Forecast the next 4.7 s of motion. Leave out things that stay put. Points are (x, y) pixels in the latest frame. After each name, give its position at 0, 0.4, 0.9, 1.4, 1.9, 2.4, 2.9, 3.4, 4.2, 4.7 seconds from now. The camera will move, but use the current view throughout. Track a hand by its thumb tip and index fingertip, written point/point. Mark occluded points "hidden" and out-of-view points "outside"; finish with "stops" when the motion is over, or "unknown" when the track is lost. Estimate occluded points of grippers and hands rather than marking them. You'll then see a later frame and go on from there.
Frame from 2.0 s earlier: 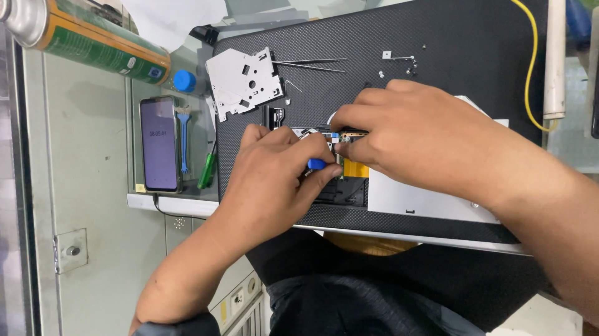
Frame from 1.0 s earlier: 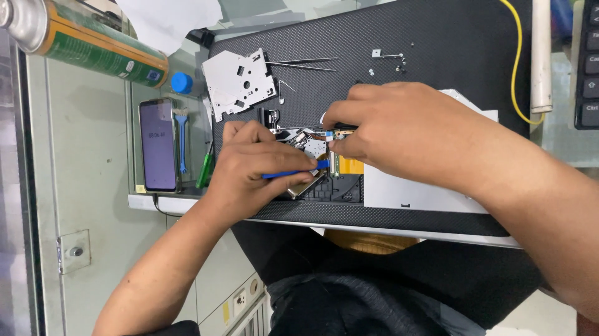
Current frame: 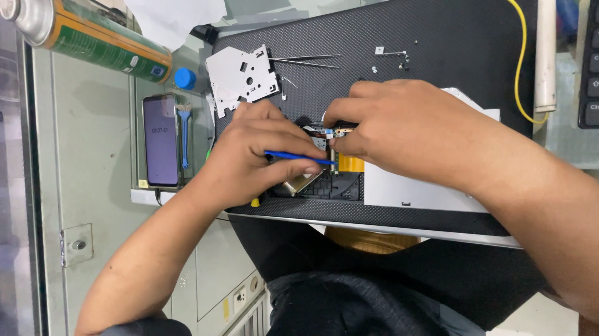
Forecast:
blue plastic pry tool: (299, 158) (291, 161) (292, 166) (200, 165) (225, 158) (245, 152) (214, 213) (261, 196) (216, 218) hidden
long orange ribbon cable: (303, 181) (303, 181) (303, 181) (303, 181) (298, 172) (293, 162) (271, 196) (303, 171) (276, 194) (269, 199)
left hand: (316, 169)/(322, 157) (309, 169)/(312, 157) (309, 174)/(313, 161) (212, 153)/(232, 165) (324, 157)/(305, 162) (288, 154)/(276, 165) (246, 205)/(249, 197) (286, 189)/(292, 165) (255, 209)/(259, 205) (248, 210)/(248, 210)
right hand: (358, 153)/(346, 151) (351, 153)/(346, 146) (339, 150)/(336, 137) (353, 146)/(331, 151) (363, 150)/(348, 143) (354, 149)/(343, 144) (338, 153)/(330, 144) (341, 150)/(333, 143) (340, 147)/(328, 139) (340, 150)/(328, 137)

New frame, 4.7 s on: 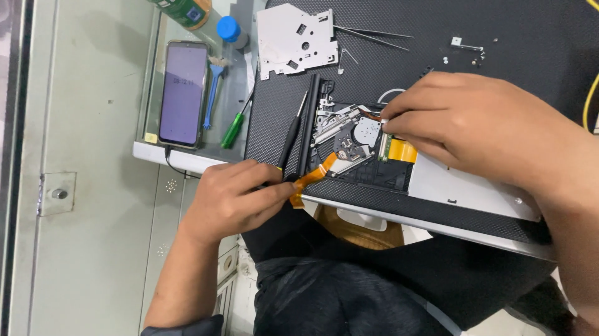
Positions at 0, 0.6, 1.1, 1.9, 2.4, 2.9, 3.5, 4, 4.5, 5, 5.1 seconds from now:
blue plastic pry tool: hidden hidden (293, 158) (304, 123) (262, 174) (248, 186) (235, 197) (345, 162) (340, 152) (316, 165) (311, 167)
long orange ribbon cable: (310, 178) (314, 181) (340, 155) (341, 132) (320, 171) (315, 178) (353, 145) (375, 138) (368, 155) (317, 167) (317, 167)
left hand: (291, 187)/(291, 187) (288, 183)/(292, 192) (334, 154)/(328, 155) (337, 121)/(328, 138) (307, 170)/(312, 163) (296, 170)/(299, 172) (243, 186)/(245, 170) (354, 165)/(349, 139) (341, 156)/(343, 156) (298, 177)/(300, 175) (290, 178)/(303, 175)
right hand: (401, 140)/(387, 125) (400, 140)/(388, 124) (402, 142)/(388, 127) (397, 139)/(388, 128) (397, 138)/(388, 128) (401, 139)/(391, 124) (398, 138)/(390, 125) (467, 232)/(462, 212) (479, 223)/(477, 212) (481, 208)/(478, 204) (484, 213)/(479, 205)

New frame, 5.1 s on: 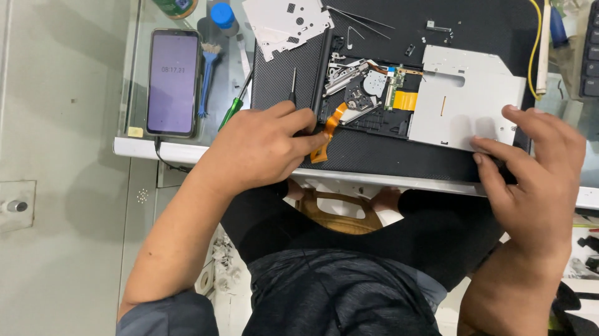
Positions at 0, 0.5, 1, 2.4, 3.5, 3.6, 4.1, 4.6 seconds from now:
blue plastic pry tool: (325, 131) (301, 147) (216, 59) (224, 85) stops
green and orange spray can: (176, 6) (176, 6) (176, 6) (72, 72) (284, 202) (287, 204) (293, 199) (290, 198)
left hand: (307, 139)/(319, 136) (303, 144)/(328, 137) (217, 66)/(226, 69) outside (309, 209)/(286, 173) (310, 207)/(290, 171) (311, 202)/(299, 165) (312, 202)/(298, 162)
right hand: (482, 147)/(477, 141) (349, 153)/(335, 142) (351, 145)/(328, 141) (363, 147)/(330, 148) (354, 142)/(329, 147) (352, 145)/(328, 147) (365, 153)/(327, 147) (354, 152)/(326, 148)

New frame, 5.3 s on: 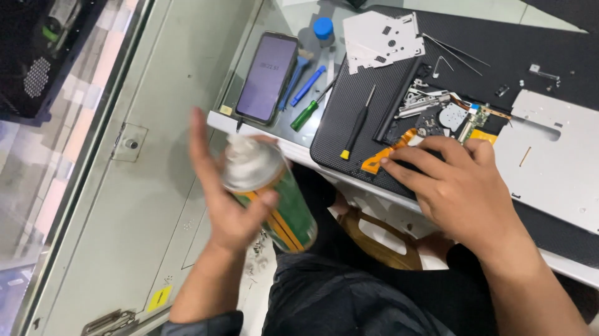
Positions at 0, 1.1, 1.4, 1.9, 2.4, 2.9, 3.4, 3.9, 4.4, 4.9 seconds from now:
green and orange spray can: (271, 194) outside (298, 9) stops
small blue brush: (294, 80) (294, 80) (295, 78) (298, 72) (322, 181) (346, 193) (354, 185) (357, 178) (352, 187) (363, 179)
left hand: (276, 194)/(196, 113) outside (305, 69)/(293, 68) (295, 84)/(304, 78) (322, 237)/(335, 170) (369, 190)/(370, 186) (372, 182)/(371, 185) (371, 175)/(368, 180) (368, 177)/(368, 189) (375, 178)/(375, 185)

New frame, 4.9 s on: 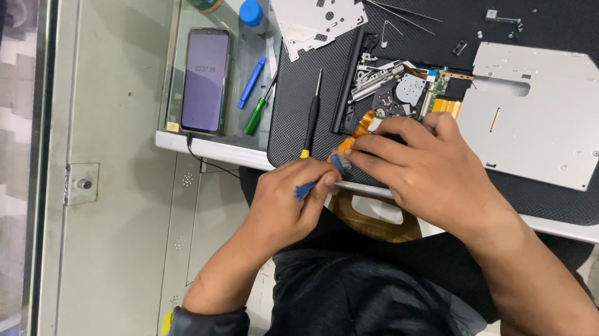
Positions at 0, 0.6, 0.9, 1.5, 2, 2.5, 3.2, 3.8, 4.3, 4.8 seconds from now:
small blue brush: (320, 177) (311, 184) (317, 181) (321, 180) (315, 188) (319, 175) (319, 175) (300, 175) (308, 176) (319, 197)
left hand: (328, 178)/(332, 184) (321, 180)/(325, 188) (323, 184)/(321, 190) (328, 184)/(331, 187) (327, 181)/(329, 187) (326, 177)/(327, 177) (323, 174)/(326, 184) (321, 170)/(321, 183) (324, 173)/(325, 179) (337, 195)/(335, 179)
right hand: (376, 160)/(351, 153) (381, 160)/(352, 152) (379, 160)/(351, 152) (378, 165)/(352, 152) (381, 160)/(352, 153) (383, 161)/(352, 152) (386, 167)/(351, 154) (379, 163)/(351, 154) (380, 162)/(351, 153) (391, 162)/(350, 154)

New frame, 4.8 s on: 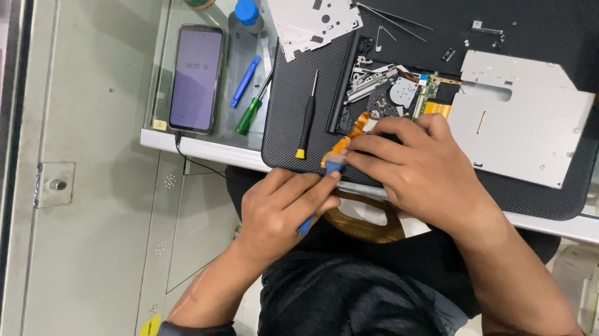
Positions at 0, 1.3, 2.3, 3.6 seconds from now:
small blue brush: (320, 194) (318, 194) (320, 197) (287, 227)
left hand: (337, 193)/(336, 177) (333, 193)/(331, 185) (336, 190)/(334, 181) (301, 223)/(309, 225)

